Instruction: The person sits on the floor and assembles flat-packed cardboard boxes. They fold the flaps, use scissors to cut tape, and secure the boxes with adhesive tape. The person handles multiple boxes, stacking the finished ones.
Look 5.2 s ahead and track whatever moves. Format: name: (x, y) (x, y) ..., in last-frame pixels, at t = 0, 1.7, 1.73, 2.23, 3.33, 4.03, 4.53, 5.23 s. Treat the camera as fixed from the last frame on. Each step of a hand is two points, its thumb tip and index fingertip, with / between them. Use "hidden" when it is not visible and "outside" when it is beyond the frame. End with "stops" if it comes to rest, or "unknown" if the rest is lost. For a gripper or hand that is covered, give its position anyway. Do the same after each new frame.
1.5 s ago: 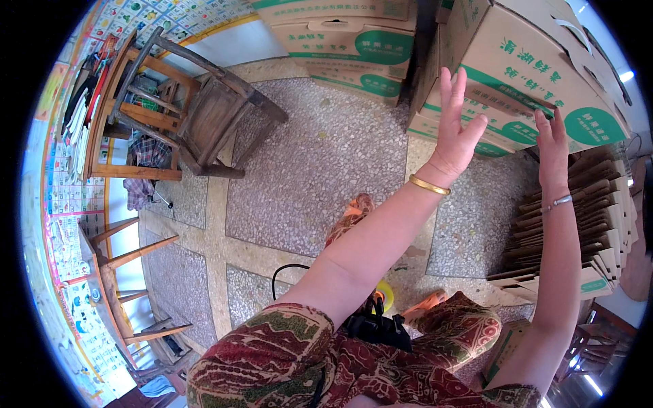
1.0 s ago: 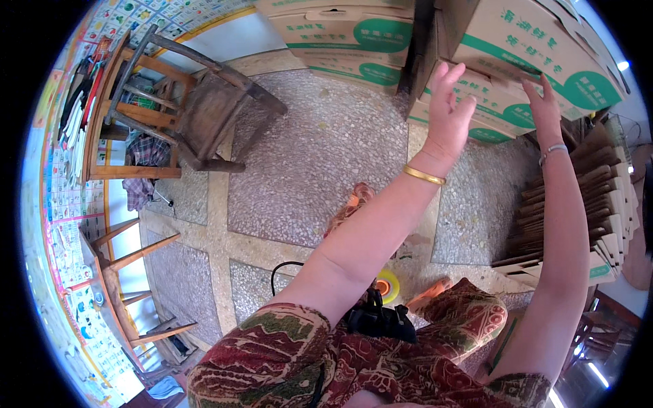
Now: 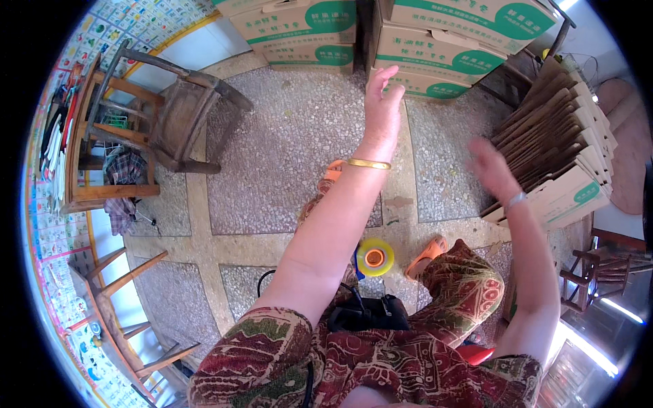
brown cardboard box with green print: (559, 202) (559, 202) (559, 202) (559, 202) (554, 194) (550, 224) (553, 248) (490, 315)
left hand: (401, 87)/(396, 69) (393, 209)/(382, 199) (395, 210)/(383, 199) (414, 221)/(405, 213) (476, 249)/(474, 244) (474, 246)/(473, 241) (448, 227)/(448, 216) (437, 258)/(435, 235)
right hand: (471, 166)/(472, 149) (493, 288)/(495, 285) (493, 288)/(495, 285) (484, 305)/(485, 303) (520, 172)/(529, 177) (541, 229)/(540, 232) (579, 259)/(575, 258) (552, 315)/(545, 318)

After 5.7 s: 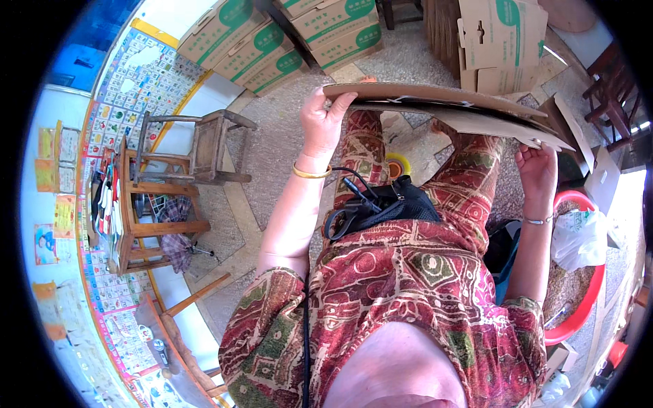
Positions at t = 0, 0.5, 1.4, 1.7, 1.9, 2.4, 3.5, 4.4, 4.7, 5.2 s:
brown cardboard box with green print: (445, 109) (426, 120) (415, 159) (415, 151) (407, 148) (473, 44) (428, 123) (411, 21) (436, 44) (470, 53)
left hand: (352, 95)/(343, 89) (312, 93)/(302, 87) (400, 174)/(401, 168) (417, 182)/(415, 172) (430, 178)/(426, 161) (294, 88)/(278, 72) (293, 90)/(293, 81) (227, 3)/outside (368, 11)/(341, 1) (472, 28)/outside
right hand: (545, 145)/(537, 138) (518, 160)/(510, 153) (525, 166)/(528, 173) (496, 182)/(500, 156) (481, 160)/(474, 142) (587, 118)/(586, 104) (575, 198)/(571, 175) (552, 97)/(537, 85) (494, 130)/(490, 132) (596, 120)/(601, 96)

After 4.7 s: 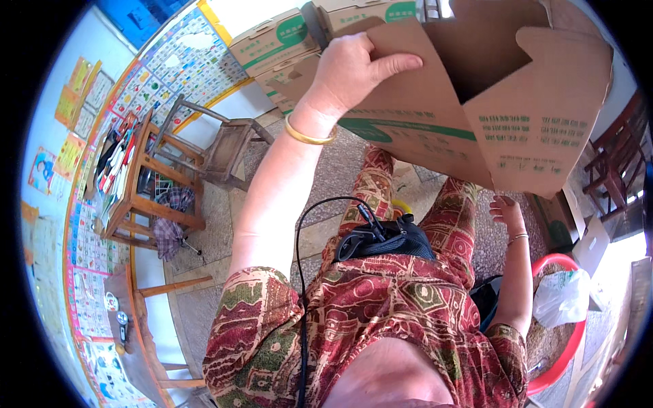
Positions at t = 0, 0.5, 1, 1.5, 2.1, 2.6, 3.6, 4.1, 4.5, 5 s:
brown cardboard box with green print: (464, 107) (491, 118) (470, 114) (448, 129) (449, 143) (447, 161) (457, 151) (467, 142) (479, 145) (469, 135)
left hand: (421, 67)/(400, 52) (497, 98)/(470, 63) (519, 138)/(496, 93) (526, 167)/(499, 144) (522, 170)/(510, 144) (400, 146)/(403, 106) (364, 121)/(378, 129) (399, 113)/(424, 86) (427, 122)/(447, 99) (388, 88)/(389, 55)
right hand: (499, 195)/(495, 197) (590, 184)/(598, 163) (586, 138)/(589, 114) (540, 152)/(550, 125) (545, 160)/(558, 147) (553, 166)/(562, 152) (578, 161)/(574, 156) (579, 144)/(576, 140) stops

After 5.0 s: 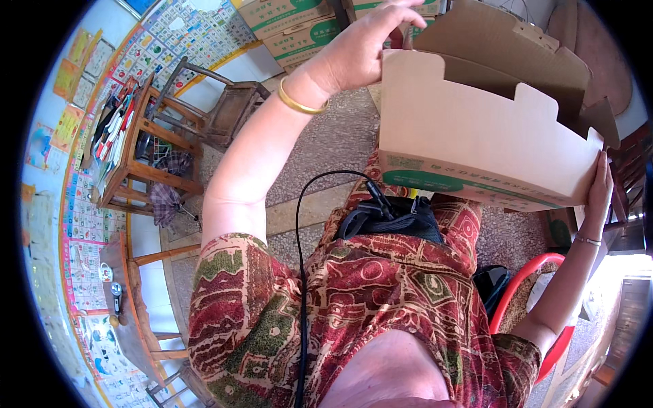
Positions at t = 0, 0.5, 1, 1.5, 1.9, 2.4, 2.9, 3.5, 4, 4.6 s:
brown cardboard box with green print: (495, 120) (487, 123) (487, 129) (477, 125) (485, 126) (474, 144) (484, 149) (480, 147) (474, 149) (479, 155)
left hand: (421, 56)/(424, 21) (384, 64)/(373, 14) (414, 76)/outside (395, 76)/(456, 38) (465, 47)/outside (461, 162)/(478, 131) (467, 178)/(486, 134) (475, 187)/(513, 152) (428, 113)/(389, 67) (430, 120)/(427, 96)
right hand: (602, 154)/(598, 150) (585, 151)/(597, 144) (583, 160)/(598, 153) (573, 156)/(591, 145) (571, 156)/(589, 142) (567, 159)/(587, 146) (560, 169)/(563, 142) (554, 154)/(567, 138) (555, 158)/(563, 142) (559, 175)/(553, 165)

